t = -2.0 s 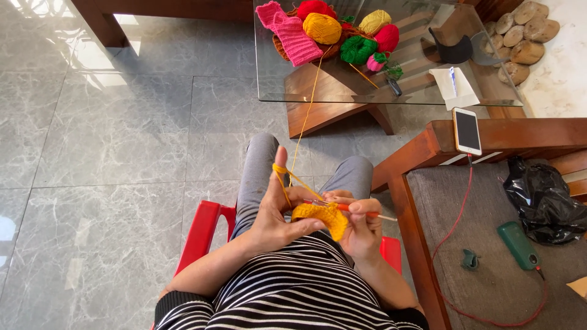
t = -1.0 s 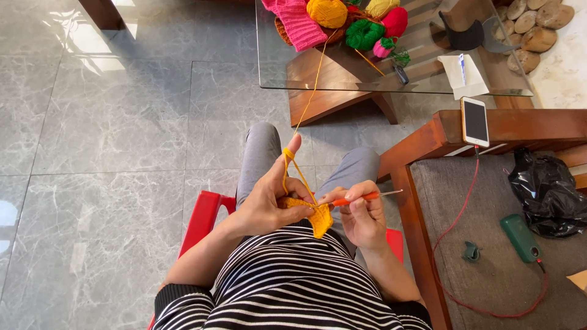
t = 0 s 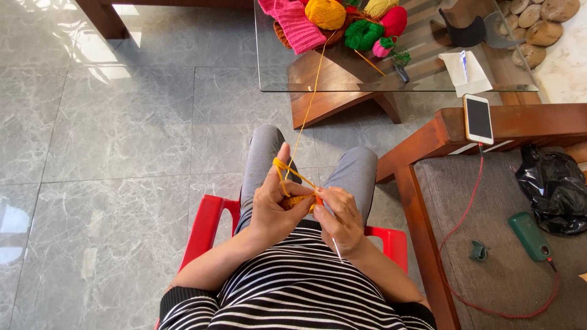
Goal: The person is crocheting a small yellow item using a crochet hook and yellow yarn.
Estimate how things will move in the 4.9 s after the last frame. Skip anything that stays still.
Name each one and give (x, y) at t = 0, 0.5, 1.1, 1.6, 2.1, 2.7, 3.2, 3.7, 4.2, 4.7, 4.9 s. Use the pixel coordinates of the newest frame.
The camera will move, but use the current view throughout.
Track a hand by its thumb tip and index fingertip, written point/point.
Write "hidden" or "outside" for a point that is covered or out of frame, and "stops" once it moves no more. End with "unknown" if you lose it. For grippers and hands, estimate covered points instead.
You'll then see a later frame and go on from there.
orange-handled crochet hook: (325, 215) (353, 233) (354, 217) (340, 216) (327, 220) (327, 216) (357, 229) (357, 231) stops
small yellow crochet piece: (299, 202) (306, 217) (314, 214) (308, 205) (295, 214) (294, 214) (310, 217) (290, 238) (295, 227) (286, 228) (287, 229)
left hand: (313, 199)/(285, 148) (311, 223)/(308, 150) (322, 217)/(313, 162) (317, 201)/(299, 156) (317, 213)/(294, 145) (317, 209)/(295, 147) (316, 221)/(314, 154) (300, 238)/(332, 205) (307, 230)/(326, 183) (296, 233)/(329, 199) (293, 234)/(325, 204)
right hand: (314, 216)/(313, 212) (342, 237)/(339, 230) (345, 219)/(345, 217) (332, 218)/(329, 217) (317, 222)/(316, 228) (318, 217)/(315, 222) (350, 235)/(345, 225) (355, 239)/(345, 232) (350, 239)/(345, 232) (344, 243)/(338, 236) (347, 242)/(340, 236)

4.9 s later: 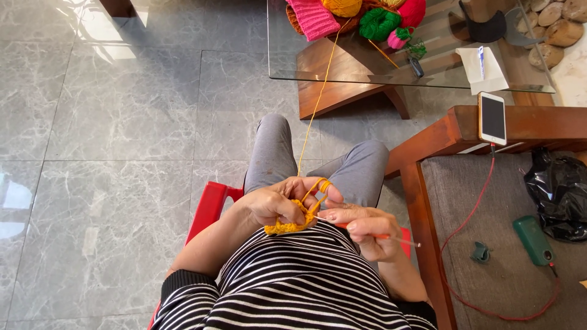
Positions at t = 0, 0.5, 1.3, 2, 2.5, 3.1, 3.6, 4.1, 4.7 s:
orange-handled crochet hook: (363, 230) (359, 206) (343, 203) (359, 186) (364, 189) (358, 207) (338, 217) (358, 225) (368, 194)
small yellow crochet piece: (293, 221) (315, 202) (314, 192) (329, 205) (322, 208) (314, 199) (313, 195) (314, 202) (331, 207)
left hand: (300, 226)/(334, 197) (331, 206)/(326, 162) (335, 197)/(328, 153) (331, 213)/(334, 166) (325, 207)/(329, 189) (316, 198)/(317, 192) (330, 203)/(324, 154) (319, 204)/(327, 157) (324, 212)/(325, 186)
right hand: (355, 238)/(348, 231) (356, 210)/(351, 206) (337, 203)/(333, 209) (364, 186)/(358, 185) (366, 188)/(363, 186) (346, 208)/(348, 203) (327, 220)/(327, 215) (347, 227)/(349, 220) (371, 198)/(368, 195)

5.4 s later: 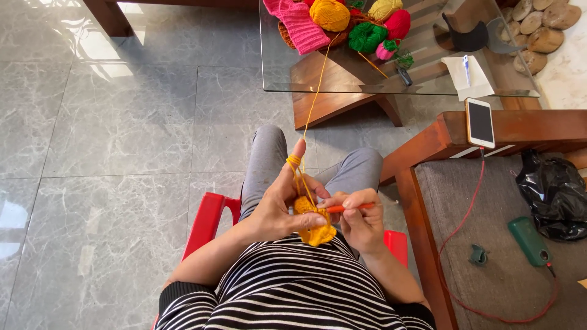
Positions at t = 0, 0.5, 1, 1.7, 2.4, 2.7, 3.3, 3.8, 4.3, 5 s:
orange-handled crochet hook: (350, 207) (352, 218) (329, 217) (361, 223) (347, 209) (352, 206) (333, 215) (353, 227) (356, 226) (352, 197)
small yellow crochet piece: (315, 225) (314, 207) (291, 211) (307, 221) (314, 211) (317, 207) (306, 215) (304, 213) (289, 231) (323, 204)
left hand: (328, 225)/(303, 144) (325, 208)/(301, 155) (318, 212)/(300, 143) (314, 222)/(321, 170) (322, 218)/(317, 159) (326, 212)/(312, 154) (315, 203)/(307, 154) (311, 206)/(307, 153) (297, 228)/(324, 200) (330, 212)/(321, 163)
right hand: (350, 210)/(350, 208) (345, 219)/(346, 217) (325, 225)/(320, 225) (355, 225)/(350, 220) (347, 214)/(341, 209) (352, 210)/(345, 208) (331, 224)/(323, 223) (345, 229)/(342, 227) (354, 232)/(347, 229) (352, 199)/(348, 198)

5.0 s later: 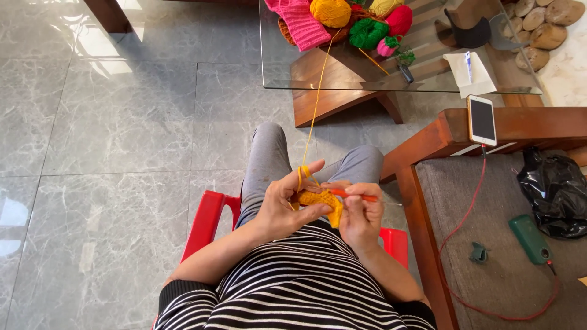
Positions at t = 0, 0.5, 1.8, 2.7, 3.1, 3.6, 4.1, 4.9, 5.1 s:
orange-handled crochet hook: (353, 195) (337, 211) (365, 202) (347, 226) (333, 225) (346, 233) (362, 207) (371, 218) (357, 215)
small yellow crochet piece: (324, 203) (310, 206) (314, 211) (316, 205) (305, 206) (309, 201) (314, 220) (345, 242) (330, 237)
left hand: (331, 210)/(322, 161) (334, 209)/(327, 165) (318, 212)/(328, 186) (317, 194)/(322, 185) (327, 209)/(323, 169) (312, 200)/(314, 182) (321, 215)/(316, 199) (311, 207)/(295, 217) (286, 188)/(313, 170)
right hand: (354, 198)/(350, 196) (331, 212)/(328, 219) (367, 201)/(363, 198) (336, 225)/(338, 218) (320, 225)/(323, 227) (337, 230)/(336, 223) (364, 208)/(362, 208) (379, 220)/(374, 218) (359, 218)/(354, 215)

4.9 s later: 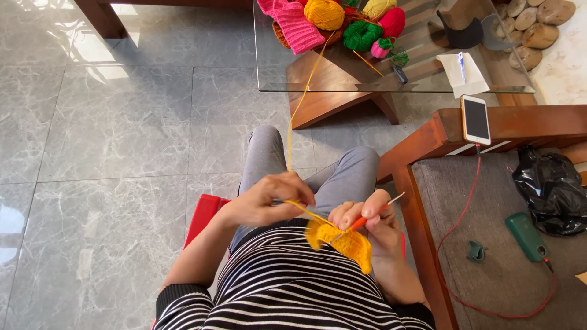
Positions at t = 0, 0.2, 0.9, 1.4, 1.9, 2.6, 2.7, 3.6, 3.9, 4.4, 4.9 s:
orange-handled crochet hook: (367, 217) (353, 215) (356, 213) (359, 214) (358, 215) (344, 224) (342, 224) (356, 225) (361, 225) (348, 208) (345, 206)
small yellow crochet piece: (341, 242) (326, 237) (325, 232) (326, 234) (316, 214) (312, 211) (312, 211) (313, 213) (308, 216) (315, 210) (313, 202)
left hand: (307, 207)/(291, 218) (281, 189)/(308, 170) (318, 242)/(319, 206) (284, 209)/(269, 219) (326, 220)/(318, 169) (320, 212)/(319, 165) (321, 209)/(315, 162) (318, 212)/(320, 164) (313, 208)/(325, 180) (322, 206)/(324, 177) (322, 199)/(314, 167)
right hand: (375, 219)/(370, 217) (355, 218)/(350, 215) (355, 218)/(351, 214) (362, 218)/(356, 215) (355, 219)/(353, 215) (339, 227)/(335, 225) (335, 227)/(332, 223) (349, 227)/(349, 222) (350, 225)/(350, 220) (342, 214)/(340, 208) (340, 212)/(337, 206)

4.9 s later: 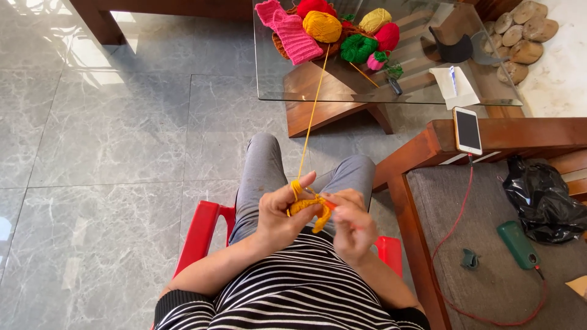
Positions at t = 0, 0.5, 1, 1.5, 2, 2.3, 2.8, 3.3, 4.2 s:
orange-handled crochet hook: (343, 214) (347, 228) (352, 235) (348, 243) (352, 246) (361, 230) (347, 208) (335, 185) (331, 177)
small yellow crochet piece: (312, 209) (310, 212) (302, 215) (311, 219) (293, 223) (291, 226) (311, 214) (318, 204) (325, 191)
left hand: (320, 207)/(312, 174) (320, 213)/(319, 174) (308, 210)/(315, 198) (313, 215)/(321, 200) (304, 215)/(306, 213) (306, 221)/(309, 213) (321, 217)/(312, 194) (314, 191)/(313, 186) (312, 186)/(310, 182)
right hand: (338, 219)/(335, 213) (340, 232)/(337, 227) (352, 239)/(347, 236) (344, 245)/(342, 244) (352, 251)/(346, 249) (359, 235)/(354, 230) (346, 211)/(341, 208) (338, 212)/(338, 168) (345, 186)/(341, 179)

